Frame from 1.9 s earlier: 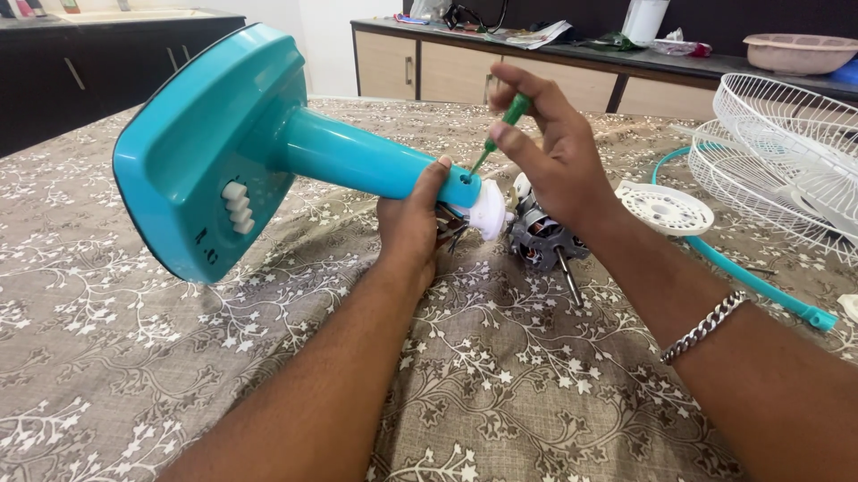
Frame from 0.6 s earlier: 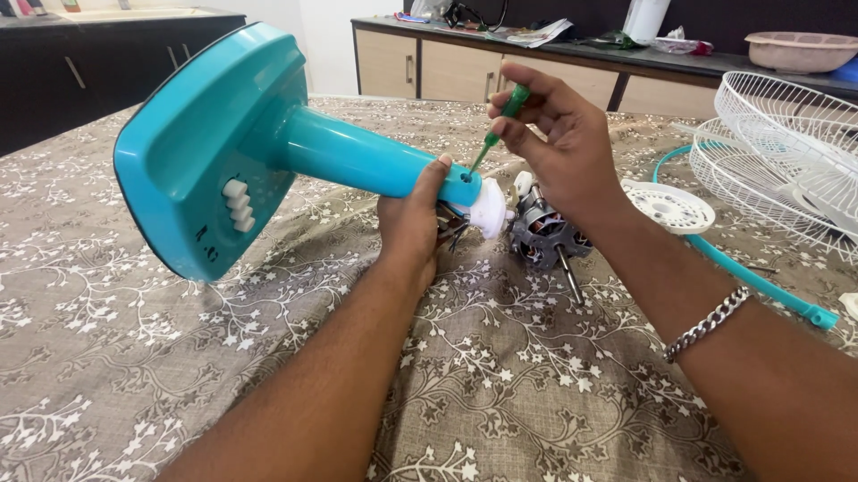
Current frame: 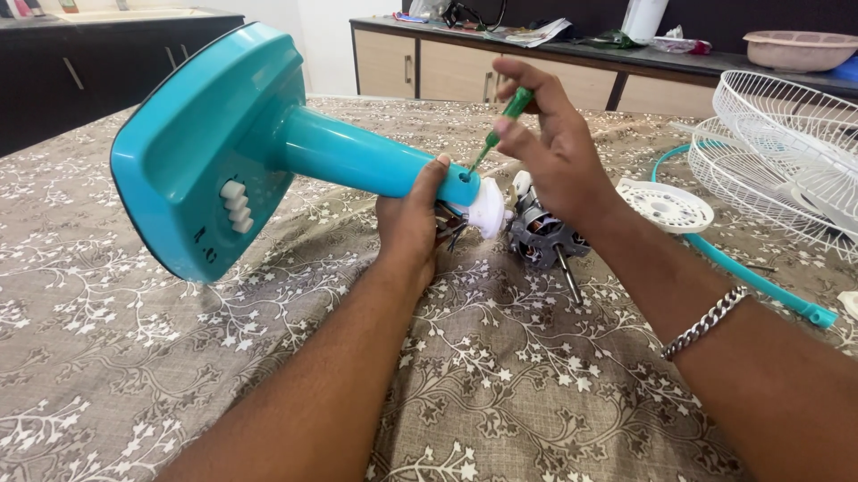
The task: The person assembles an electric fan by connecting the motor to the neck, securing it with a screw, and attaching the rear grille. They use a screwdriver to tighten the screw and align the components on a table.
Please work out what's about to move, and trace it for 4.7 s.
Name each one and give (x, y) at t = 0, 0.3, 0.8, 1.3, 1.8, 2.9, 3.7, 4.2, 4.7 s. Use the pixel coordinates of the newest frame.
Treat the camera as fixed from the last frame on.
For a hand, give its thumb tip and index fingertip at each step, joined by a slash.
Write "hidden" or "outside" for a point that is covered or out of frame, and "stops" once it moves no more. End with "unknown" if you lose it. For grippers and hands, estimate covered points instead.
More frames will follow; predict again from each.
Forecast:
teal fan stand with motor: (273, 150) (273, 149) (274, 150) (273, 149) (278, 152) (292, 150) (297, 165) stops
left hand: (443, 160)/(438, 170) (443, 159)/(438, 168) (443, 161)/(440, 174) (443, 161)/(438, 172) (443, 162)/(440, 171) (437, 165)/(412, 165) (435, 167)/(430, 172) (442, 168)/(439, 175) (439, 166)/(431, 168)
right hand: (496, 129)/(496, 69) (486, 132)/(488, 74) (499, 122)/(505, 52) (499, 128)/(509, 54) (475, 125)/(480, 73) (508, 104)/(502, 70) (491, 110)/(489, 76) stops

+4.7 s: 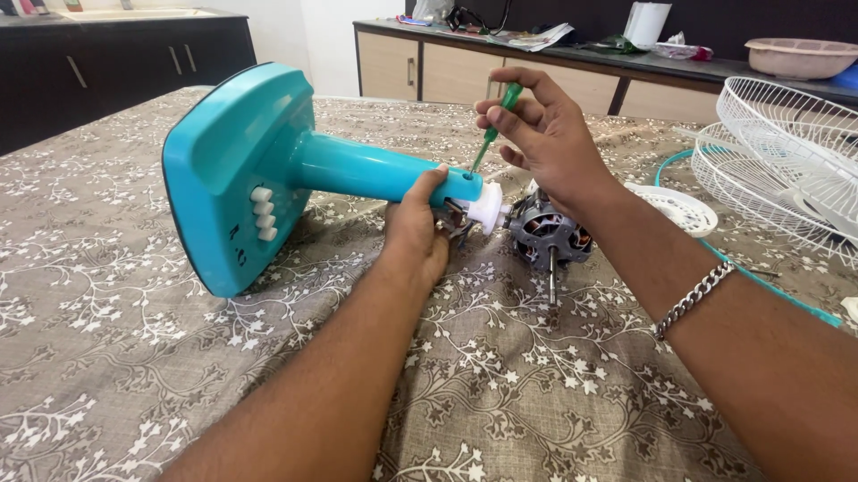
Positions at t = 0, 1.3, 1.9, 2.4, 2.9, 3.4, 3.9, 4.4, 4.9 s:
teal fan stand with motor: (298, 166) (290, 163) (287, 157) (283, 157) (283, 155) (282, 154) (284, 159) (288, 152) (290, 159)
left hand: (440, 167)/(432, 170) (419, 161)/(427, 166) (424, 161)/(426, 168) (422, 160)/(426, 163) (422, 156)/(428, 162) (419, 156)/(424, 162) (420, 158)/(425, 165) (426, 158)/(427, 169) (418, 159)/(428, 170)
right hand: (494, 113)/(492, 82) (502, 118)/(503, 67) (491, 121)/(492, 74) (498, 126)/(508, 65) (500, 134)/(496, 81) (492, 131)/(495, 74) (481, 124)/(480, 81) (491, 128)/(492, 82) (485, 134)/(480, 72)

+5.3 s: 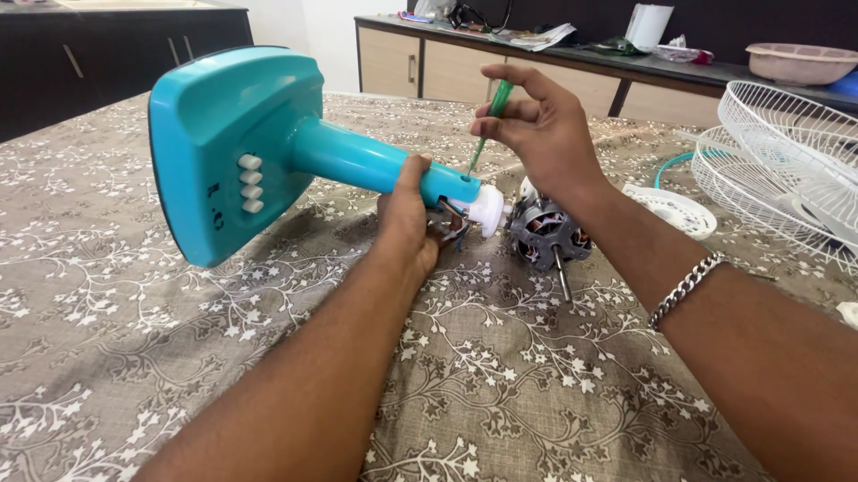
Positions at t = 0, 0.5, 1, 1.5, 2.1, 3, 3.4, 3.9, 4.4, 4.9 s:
teal fan stand with motor: (292, 151) (290, 153) (291, 156) (291, 156) (287, 151) (291, 154) (292, 161) (301, 151) (302, 147) (299, 126)
green screwdriver: (489, 125) (488, 123) (495, 131) (492, 128) (487, 122) (481, 123) (530, 104) (636, 261) (637, 278) (637, 278)
left hand: (424, 156)/(428, 171) (423, 156)/(429, 170) (422, 159)/(432, 169) (421, 160)/(428, 170) (421, 160)/(420, 167) (424, 160)/(421, 168) (415, 158)/(405, 168) (409, 147)/(403, 161) (405, 143)/(419, 172) (386, 131)/(406, 160)
right hand: (485, 124)/(485, 70) (480, 123)/(485, 74) (496, 113)/(492, 45) (482, 115)/(473, 66) (480, 126)/(465, 90) (460, 112)/(486, 106) (515, 75)/(539, 66) (604, 247)/(610, 223) (614, 227)/(612, 227) (690, 232)/(689, 208)

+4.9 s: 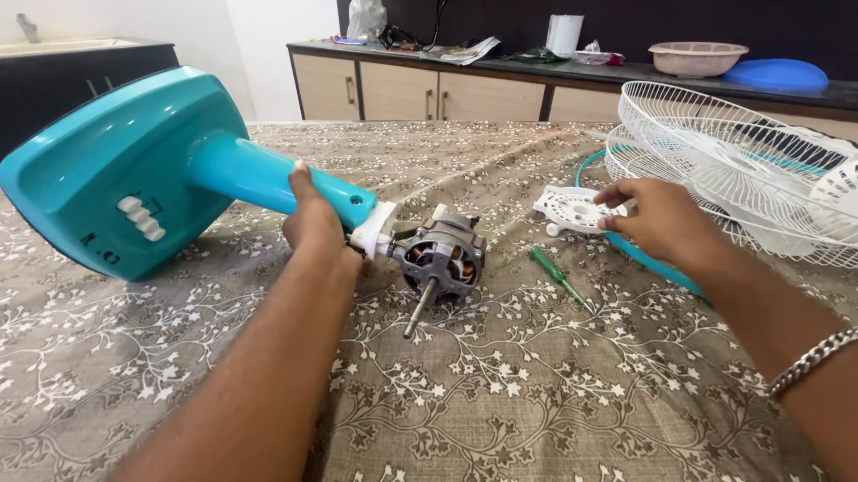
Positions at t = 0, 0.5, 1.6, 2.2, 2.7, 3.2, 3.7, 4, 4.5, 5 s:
small white plastic knob: (555, 229) (555, 229) (555, 229) (555, 229) (556, 225) (524, 209) (497, 252) stops
left hand: (296, 163)/(325, 188) (307, 169)/(322, 201) (306, 175)/(327, 203) (306, 176)/(324, 201) (347, 139)/(323, 136) (460, 207)/(454, 207) (470, 217)/(458, 211) (467, 211)/(456, 205) (462, 208)/(456, 205) (462, 206)/(456, 205)
right hand: (598, 225)/(596, 203) (601, 194)/(600, 187) (566, 244)/(579, 242) (581, 251)/(584, 246) (539, 237)/(554, 229) (530, 220)/(530, 210) (503, 257)/(500, 255) (499, 268)/(493, 242) (496, 269)/(497, 251) (492, 260)/(495, 245)

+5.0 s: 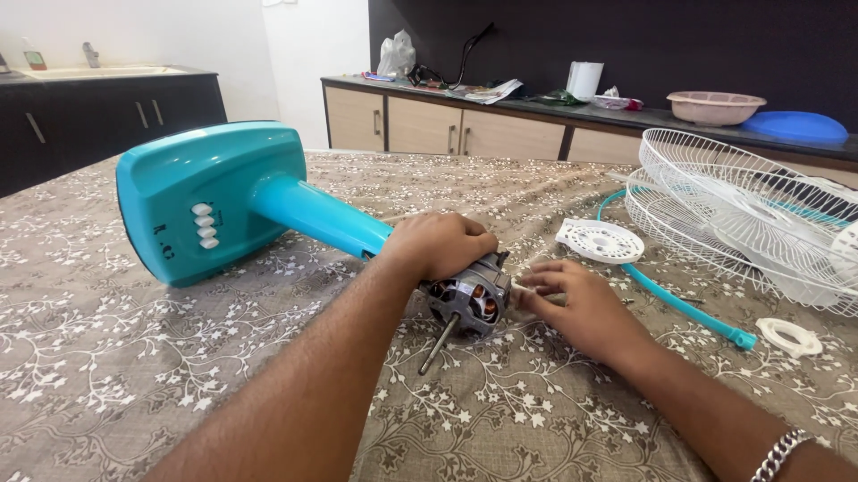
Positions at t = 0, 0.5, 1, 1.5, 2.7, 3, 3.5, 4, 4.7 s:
right hand: (519, 296)/(521, 281) (519, 297)/(526, 279) (516, 304)/(530, 280) (520, 303)/(534, 290) (526, 313)/(535, 295) (523, 311)/(534, 294) (523, 298)/(533, 290) stops

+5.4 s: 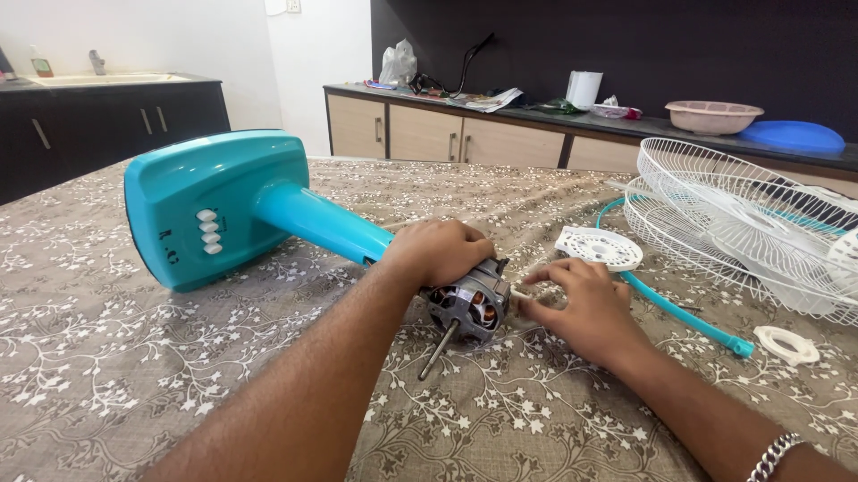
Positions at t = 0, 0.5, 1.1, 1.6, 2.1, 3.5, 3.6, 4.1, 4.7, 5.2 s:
teal fan stand with motor: (260, 206) (259, 207) (258, 207) (258, 207) (257, 208) (236, 235) (226, 232) (242, 232) (231, 236) (229, 238)
left hand: (490, 248)/(482, 250) (476, 242)/(466, 252) (476, 243)/(463, 252) (478, 244)/(465, 252) (477, 244)/(466, 252) (378, 221)/(378, 239) (375, 214)/(370, 241) (470, 242)/(405, 174) (487, 303)/(471, 233) (498, 310)/(473, 242)
right hand: (520, 308)/(526, 289) (528, 305)/(537, 296) (519, 316)/(533, 300) (523, 305)/(532, 298) (515, 322)/(526, 307) (498, 279)/(490, 271) (503, 258)/(495, 247) (510, 234)/(501, 221) (507, 257)/(497, 235) (603, 282)/(615, 256)

